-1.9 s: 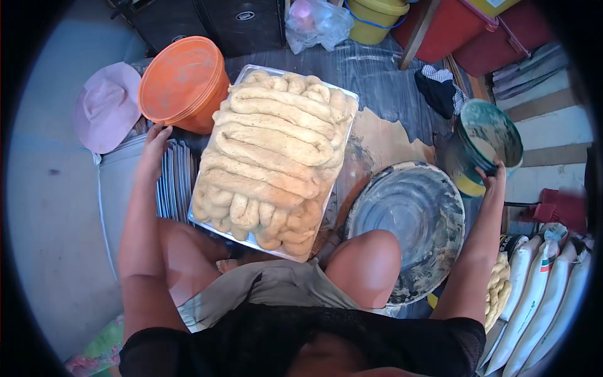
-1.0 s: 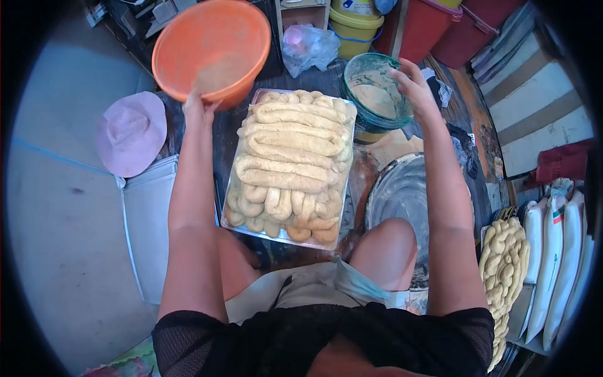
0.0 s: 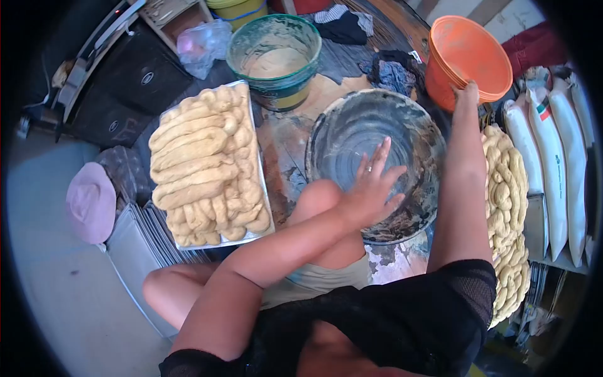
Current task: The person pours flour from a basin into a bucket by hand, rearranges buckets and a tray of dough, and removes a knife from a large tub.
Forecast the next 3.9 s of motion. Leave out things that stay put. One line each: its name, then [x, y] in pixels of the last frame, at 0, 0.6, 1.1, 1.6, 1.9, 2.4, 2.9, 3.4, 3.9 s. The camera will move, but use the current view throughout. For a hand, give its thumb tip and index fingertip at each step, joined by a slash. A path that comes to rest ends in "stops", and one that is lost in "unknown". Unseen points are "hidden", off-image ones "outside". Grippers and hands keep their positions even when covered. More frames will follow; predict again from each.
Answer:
orange plastic bucket: [465, 63] [453, 91] [437, 71] [440, 73] [445, 88] stops
metal tray piled with long dough ropes: [209, 166] [209, 166] [209, 166] [209, 166] [209, 166] [207, 184] [208, 189] [206, 185] [211, 177]
left hand: [401, 198]/[403, 168] [385, 176]/[381, 153] [385, 175]/[382, 151] [387, 173]/[383, 150] [374, 193]/[368, 167] [167, 263]/[168, 254] [166, 284]/[164, 274] [179, 270]/[174, 263] [144, 225]/[155, 218]
right hand: [466, 79]/[467, 85] [461, 102]/[454, 99] [443, 79]/[437, 79] [435, 78]/[432, 81] [361, 86]/[358, 80] [217, 148]/[237, 131] [216, 151]/[229, 125] [244, 150]/[265, 128] [244, 152]/[245, 160]

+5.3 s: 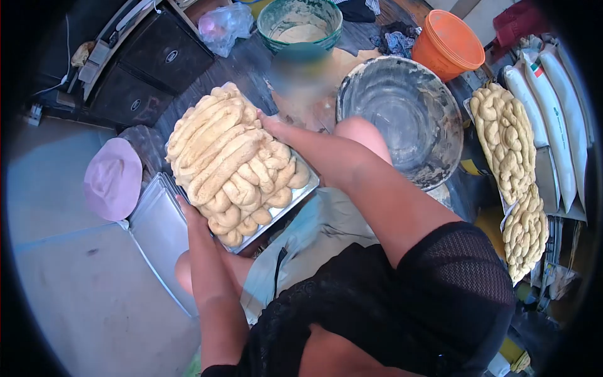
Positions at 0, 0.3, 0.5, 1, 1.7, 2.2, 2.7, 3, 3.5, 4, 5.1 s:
green bucket with flour: [300, 28] [300, 28] [300, 28] [300, 28] [300, 28] [300, 28] [300, 28] [300, 28] [295, 29] [237, 40] [156, 121]
flour-crusted dark basin: [399, 123] [399, 123] [399, 123] [399, 123] [409, 149] [414, 172] [416, 174] [416, 174] [416, 174] hidden hidden
left hand: [176, 195]/[197, 186] [178, 197]/[200, 187] [183, 192]/[204, 183] [160, 191]/[173, 185] [414, 169]/[410, 147] [416, 169]/[414, 151] [393, 161]/[394, 143] [227, 173]/[223, 155] [143, 174]/[144, 169] [139, 184]/[140, 178] [124, 225]/[115, 222]
right hand: [257, 108]/[257, 127] [256, 110]/[262, 126] [256, 100]/[261, 117] [265, 74]/[271, 61] [419, 220]/[418, 213] [423, 247]/[416, 236] [408, 171]/[410, 159] [340, 46]/[345, 49] [306, 37]/[306, 40] [227, 11]/[226, 17] [185, 142]/[177, 126]

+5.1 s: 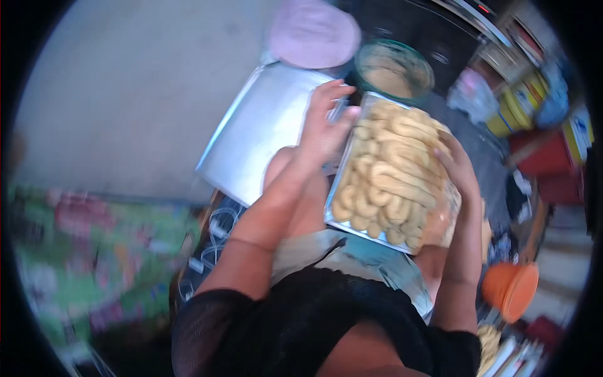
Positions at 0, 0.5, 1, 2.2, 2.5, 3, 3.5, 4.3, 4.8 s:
left hand: [357, 112]/[349, 91] outside outside unknown
right hand: [434, 153]/[439, 134] [219, 270]/[187, 251] [138, 375]/[125, 372] unknown

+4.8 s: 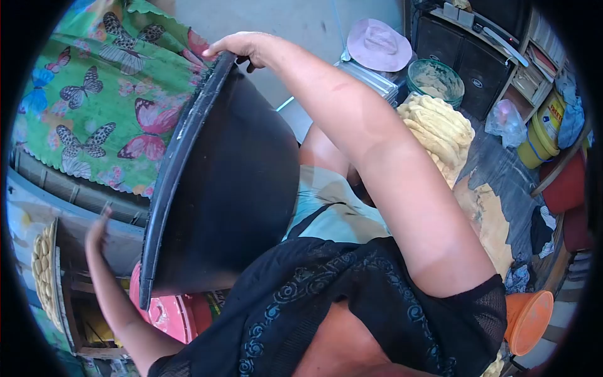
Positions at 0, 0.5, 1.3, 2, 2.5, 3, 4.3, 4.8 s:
large black plastic tub: [217, 184] [205, 176] [306, 144] [367, 114] [347, 105] [335, 106] [320, 105] [316, 100]
knife with blue handle: hidden hidden [309, 161] [309, 161] [309, 161] [309, 161] [305, 156] [313, 137]
green butterfly-print cloth: [104, 99] [104, 99] [104, 99] [104, 99] [159, 49] [164, 55] [137, 90] [137, 90]
left hand: [109, 210]/[105, 227] [152, 258]/[162, 262] [165, 208]/[178, 210] [204, 119]/[194, 116] [148, 93]/[135, 107] [153, 128]/[152, 129] [256, 136]/[264, 134] [288, 134]/[292, 132]
right hand: [203, 58]/[216, 60] [148, 60]/[142, 50] [458, 14]/outside [497, 67]/[498, 57] [481, 54]/[476, 41] [478, 55]/[471, 42] [465, 52]/[455, 33] [456, 48]/[443, 28]

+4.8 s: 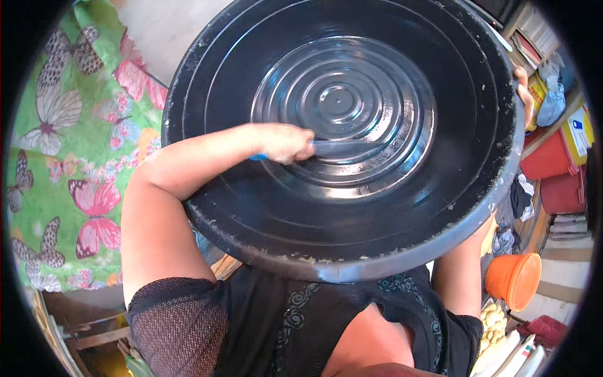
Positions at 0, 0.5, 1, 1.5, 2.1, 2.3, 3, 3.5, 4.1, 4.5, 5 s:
metal tray piled with long dough ropes: [475, 204] [475, 204] [475, 204] [475, 204] [475, 204] [475, 204] [475, 204] [475, 204] [442, 138] [432, 139] [429, 142]
large black plastic tub: [343, 123] [337, 125] [337, 122] [341, 126] [460, 96] [508, 136] [495, 185] [489, 165] stops
knife with blue handle: [316, 149] [93, 263] [173, 362] hidden hidden hidden hidden hidden hidden hidden hidden
left hand: [293, 155]/[296, 151] [95, 246]/[86, 262] [104, 277]/[98, 272] [171, 153]/[191, 137] outside [531, 60]/[526, 48] [502, 132]/[498, 137] [485, 123]/[487, 117] [374, 122]/[367, 128] [368, 156]/[360, 166] [372, 139]/[364, 150]
right hand: [524, 103]/[516, 75] [505, 120]/[497, 91] [502, 112]/[490, 83] [519, 88]/[507, 80] [540, 219]/[539, 214] [527, 255]/[527, 252] [500, 251]/[501, 253] [496, 214]/[501, 222] [458, 157]/[453, 159] [446, 165]/[439, 162] [435, 175]/[431, 175]

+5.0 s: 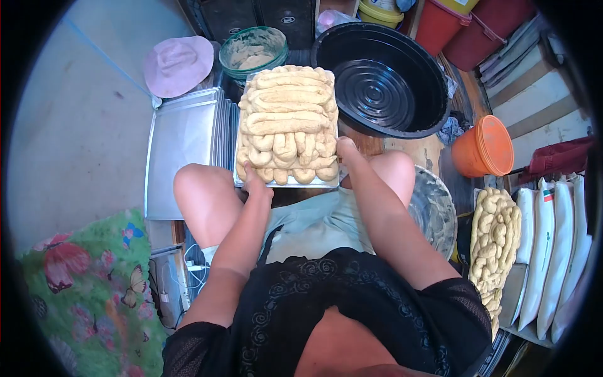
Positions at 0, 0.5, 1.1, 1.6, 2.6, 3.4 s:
metal tray piled with long dough ropes: [288, 126] [278, 128] [274, 131] [272, 130] [273, 117] [280, 104]
left hand: [246, 162]/[252, 174] [227, 154]/[241, 149] [154, 168]/[140, 171] [201, 207]/[207, 204] [226, 144]/[238, 137] [223, 111]/[234, 115]
right hand: [332, 138]/[329, 140] [324, 151]/[322, 157] [311, 161]/[309, 165] [311, 160]/[311, 166] [351, 74]/[357, 79] [363, 81]/[355, 92]

